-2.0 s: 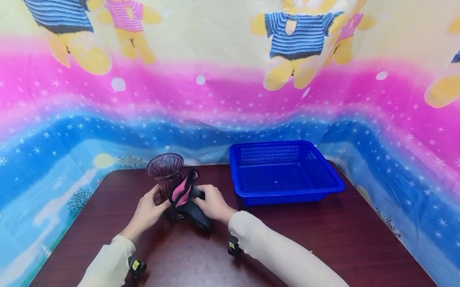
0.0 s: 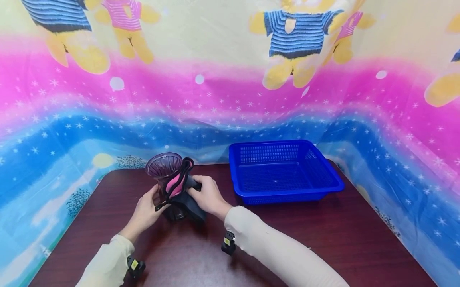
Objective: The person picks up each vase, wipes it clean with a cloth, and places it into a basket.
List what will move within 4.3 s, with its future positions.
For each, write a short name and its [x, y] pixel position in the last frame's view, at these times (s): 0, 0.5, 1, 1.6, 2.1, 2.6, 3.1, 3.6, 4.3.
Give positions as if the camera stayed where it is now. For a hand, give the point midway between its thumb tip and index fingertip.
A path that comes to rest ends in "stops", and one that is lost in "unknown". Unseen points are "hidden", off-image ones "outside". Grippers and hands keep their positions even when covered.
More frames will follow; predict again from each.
gray and pink cloth: [183, 191] [186, 197] [191, 207] [192, 210] [188, 204] [183, 192] [183, 191] [191, 206] [192, 209]
right hand: [188, 187] [190, 193] [195, 203] [197, 208] [193, 198] [189, 188] [188, 188] [194, 203] [197, 208]

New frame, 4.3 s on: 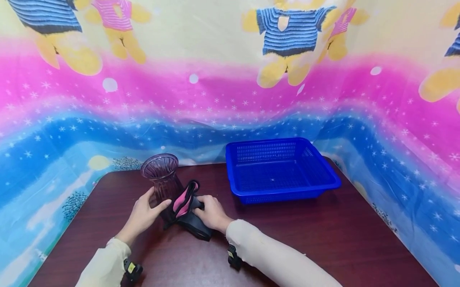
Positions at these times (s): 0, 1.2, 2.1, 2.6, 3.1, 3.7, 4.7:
gray and pink cloth: [189, 210] [178, 190] [187, 206] [190, 211] [190, 212] [190, 213] [195, 220]
right hand: [194, 209] [184, 187] [192, 204] [196, 212] [196, 210] [196, 209] [199, 213]

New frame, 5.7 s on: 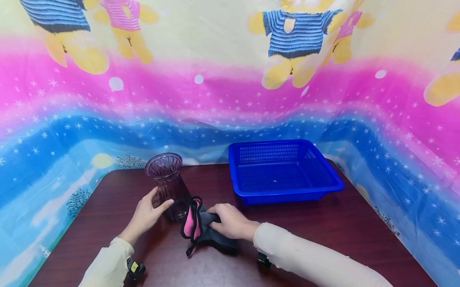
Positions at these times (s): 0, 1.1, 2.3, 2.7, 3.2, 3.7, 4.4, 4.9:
gray and pink cloth: [206, 228] [223, 232] [248, 234] [255, 233] [265, 233] [273, 233] [273, 238] [273, 238]
right hand: [210, 220] [225, 227] [250, 228] [257, 227] [266, 226] [272, 227] [271, 231] [270, 231]

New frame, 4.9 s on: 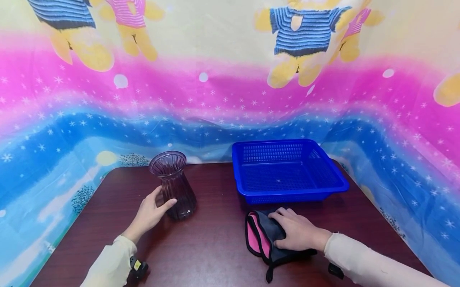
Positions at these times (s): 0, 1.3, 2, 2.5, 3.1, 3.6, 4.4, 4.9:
right hand: [273, 231] [273, 219] [277, 206] [285, 191] [288, 189] [288, 192] [288, 193] unknown

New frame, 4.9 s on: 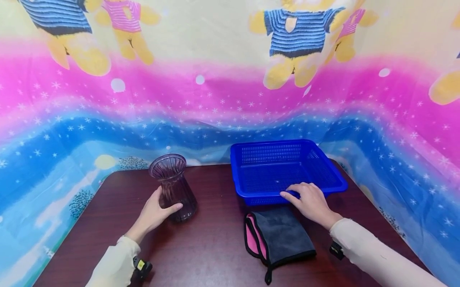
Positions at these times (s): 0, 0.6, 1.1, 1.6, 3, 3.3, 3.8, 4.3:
purple glass vase: [175, 188] [176, 189] [176, 189] [179, 187] [193, 169] [197, 167] [205, 163] [210, 160]
left hand: [174, 193] [177, 194] [178, 193] [181, 191] [196, 174] [201, 172] [208, 167] [213, 163]

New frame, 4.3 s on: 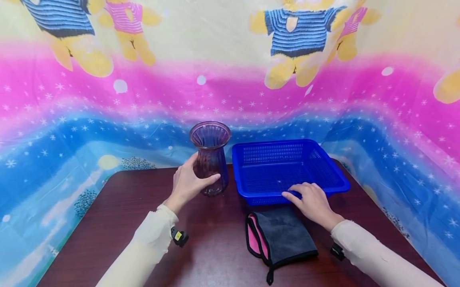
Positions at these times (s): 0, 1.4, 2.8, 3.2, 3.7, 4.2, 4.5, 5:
purple glass vase: [211, 159] [244, 143] [276, 151] [280, 156] [284, 161] [285, 164] [286, 166] [286, 169]
left hand: [214, 163] [246, 148] [271, 157] [275, 161] [277, 166] [278, 171] stops

